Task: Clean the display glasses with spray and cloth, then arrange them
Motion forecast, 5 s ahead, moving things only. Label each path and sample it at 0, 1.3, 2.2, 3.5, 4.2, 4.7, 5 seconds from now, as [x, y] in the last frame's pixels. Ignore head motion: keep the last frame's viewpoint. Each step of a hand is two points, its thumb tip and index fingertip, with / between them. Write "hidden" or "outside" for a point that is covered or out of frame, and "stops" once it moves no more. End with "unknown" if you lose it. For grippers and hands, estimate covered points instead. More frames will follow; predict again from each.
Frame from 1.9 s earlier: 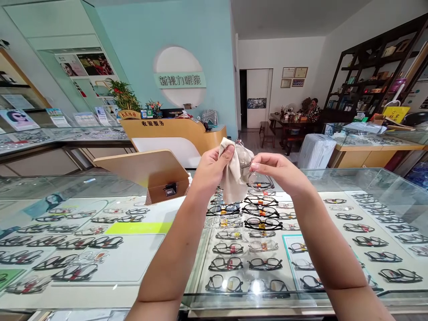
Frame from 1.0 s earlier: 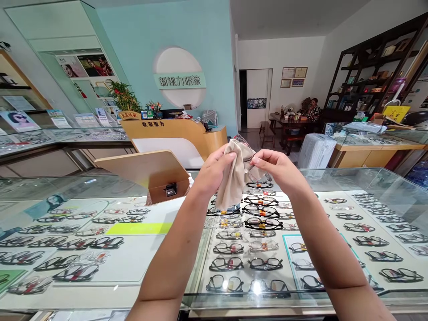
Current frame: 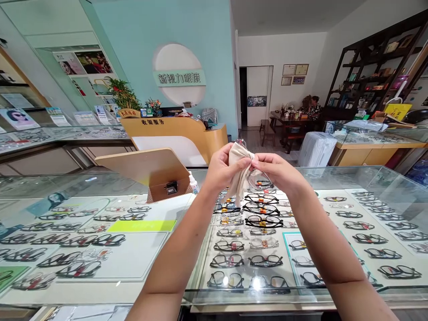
beige cleaning cloth: [238, 169] [220, 162] [227, 161] [210, 155] stops
clear-framed glasses: [250, 164] [263, 149] [258, 157] [248, 137] [250, 137] [247, 137] [250, 135]
left hand: [255, 160]/[246, 155] [207, 126]/[213, 136] [254, 166]/[237, 138] [237, 147]/[222, 135] [238, 147]/[223, 136] [239, 147]/[220, 131] [238, 147]/[222, 128]
right hand: [250, 162]/[255, 171] [266, 145]/[268, 156] [268, 147]/[267, 151] [267, 147]/[273, 131] [269, 147]/[277, 132] [268, 149]/[275, 133] [268, 147]/[277, 125]

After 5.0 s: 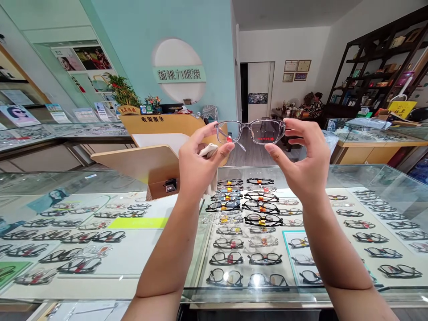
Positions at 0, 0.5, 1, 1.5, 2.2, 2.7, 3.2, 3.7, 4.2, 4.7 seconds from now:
beige cleaning cloth: [209, 152] [209, 152] [211, 153] [214, 154] [213, 155] [213, 171] [216, 172] [230, 201] [231, 201] [162, 173]
clear-framed glasses: [249, 132] [245, 131] [248, 134] [254, 135] [252, 136] [245, 138] [245, 138] [257, 139] [256, 135] [239, 153]
right hand: [268, 144]/[278, 121] [268, 146]/[278, 116] [285, 132]/[281, 126] [291, 132]/[288, 127] [292, 132]/[290, 128] [283, 131]/[280, 135] [284, 132]/[280, 134] [255, 153]/[252, 150] [258, 155]/[258, 153] [242, 164]/[244, 163]

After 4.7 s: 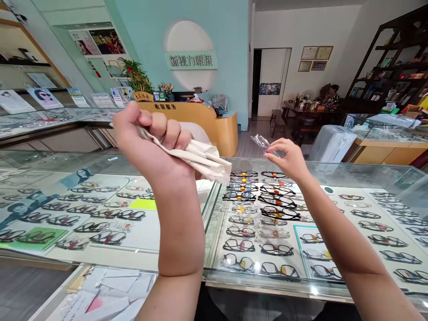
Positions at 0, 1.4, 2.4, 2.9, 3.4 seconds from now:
beige cleaning cloth: [197, 157] hidden [338, 229] stops
black-framed glasses with orange tag: [281, 213] [281, 213] [291, 215] [288, 211] [287, 217]
right hand: [264, 154]/[266, 154] [307, 184]/[319, 200] [357, 210]/[359, 223] [357, 211]/[360, 221] [357, 211]/[363, 219]

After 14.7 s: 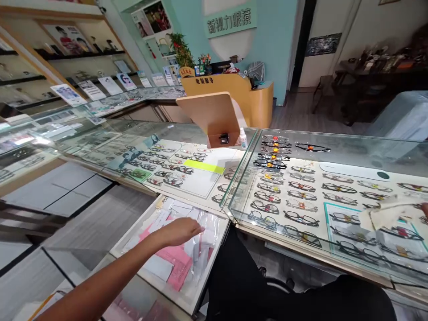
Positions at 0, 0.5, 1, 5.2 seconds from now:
left hand: [205, 226]/[190, 233] [291, 179]/[286, 177] unknown

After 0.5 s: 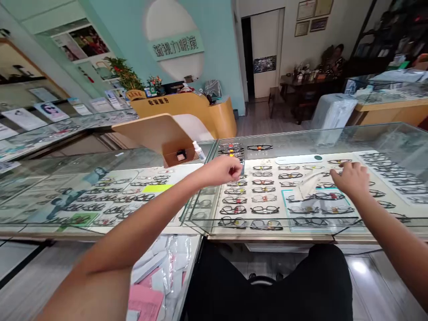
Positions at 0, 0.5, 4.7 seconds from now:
right hand: [333, 167]/[342, 166] [331, 167]/[339, 166] [334, 157]/[354, 155]

